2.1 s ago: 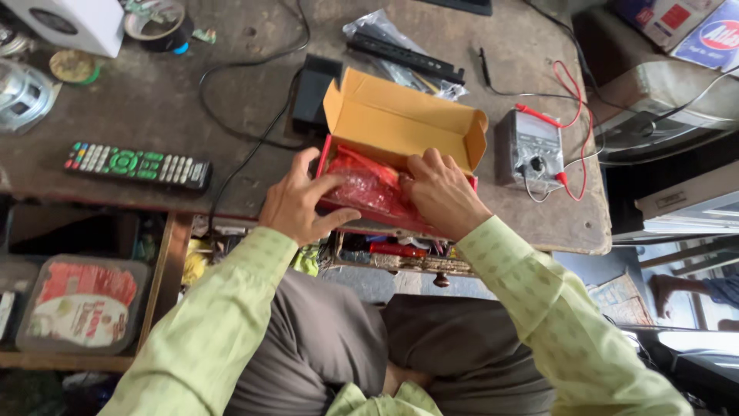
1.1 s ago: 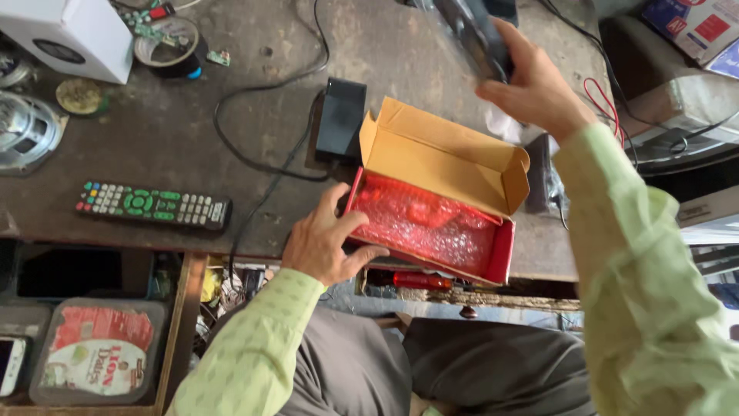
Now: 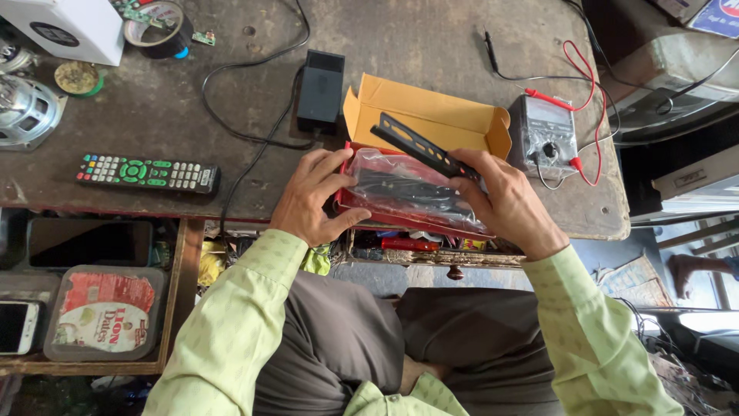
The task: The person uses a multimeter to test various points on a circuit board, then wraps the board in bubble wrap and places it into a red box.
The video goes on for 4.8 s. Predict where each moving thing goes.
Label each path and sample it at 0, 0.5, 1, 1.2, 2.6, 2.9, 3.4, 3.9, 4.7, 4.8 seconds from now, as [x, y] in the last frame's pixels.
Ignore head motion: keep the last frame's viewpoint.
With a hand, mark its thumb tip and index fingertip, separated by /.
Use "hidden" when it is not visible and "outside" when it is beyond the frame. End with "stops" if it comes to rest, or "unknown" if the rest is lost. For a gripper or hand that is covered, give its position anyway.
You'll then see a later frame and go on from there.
red cardboard box: [418, 176] [416, 174] [416, 167] [411, 177] [424, 184] [422, 185] [394, 186] [408, 186] [396, 183] [398, 182]
black slotted plastic strip: [425, 148] [415, 168] [415, 168] [415, 168] hidden hidden hidden hidden hidden hidden
left hand: [368, 217]/[348, 181] [341, 182]/[322, 146] [287, 99]/[351, 86] [304, 115]/[348, 112] [300, 190]/[346, 168] [382, 222]/[374, 144] [362, 218]/[400, 150] [353, 243]/[394, 164] [310, 248]/[311, 149] [317, 235]/[310, 147]
right hand: [449, 187]/[447, 161] [518, 152]/[506, 142] [501, 196]/[486, 179] [526, 188]/[484, 179] [462, 201]/[469, 173] [466, 200]/[480, 167] [444, 199]/[464, 163] [437, 213]/[470, 163] [447, 209]/[492, 162] [455, 202]/[497, 159]

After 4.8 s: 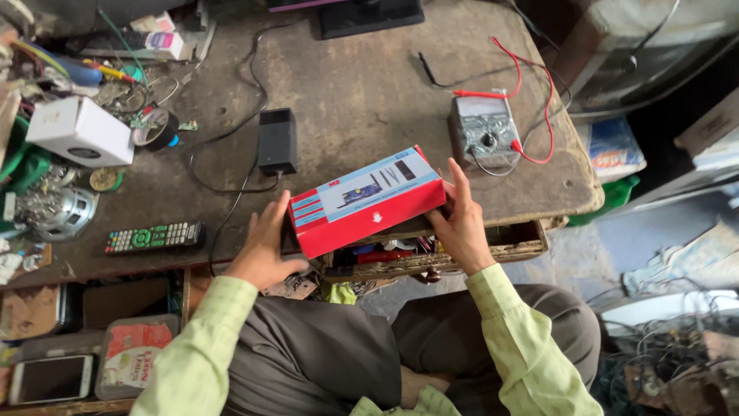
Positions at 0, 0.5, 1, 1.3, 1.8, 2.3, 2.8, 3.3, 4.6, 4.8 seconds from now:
red cardboard box: [367, 202] [366, 204] [360, 196] [358, 188] [351, 192] [351, 180] [344, 186] stops
left hand: [308, 265]/[285, 190] [343, 232]/[317, 179] [368, 241]/[323, 153] [371, 239]/[320, 144] [363, 240]/[319, 146] [362, 224]/[323, 144] [366, 226]/[323, 146] [375, 224]/[332, 138] [308, 222]/[290, 173] [306, 223]/[292, 174]
right hand: [425, 209]/[452, 160] [445, 193]/[475, 144] [370, 202]/[332, 165] [390, 194]/[343, 169] [379, 162]/[344, 147] [385, 157]/[347, 149] [379, 170]/[339, 154] [384, 164]/[351, 149] [413, 138]/[409, 120] [417, 135]/[396, 104]

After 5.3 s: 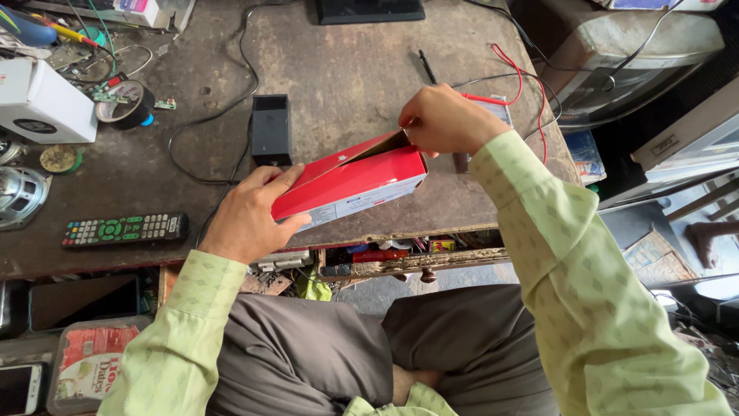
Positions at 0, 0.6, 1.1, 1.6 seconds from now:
red cardboard box: [350, 183] [355, 186] [351, 189] [366, 192]
left hand: [307, 219]/[300, 164] [308, 219]/[303, 163] [304, 220]/[304, 168] [301, 222]/[324, 185]
right hand: [419, 130]/[409, 133] [417, 195]/[416, 130] [420, 196]/[419, 153] [431, 211]/[437, 151]

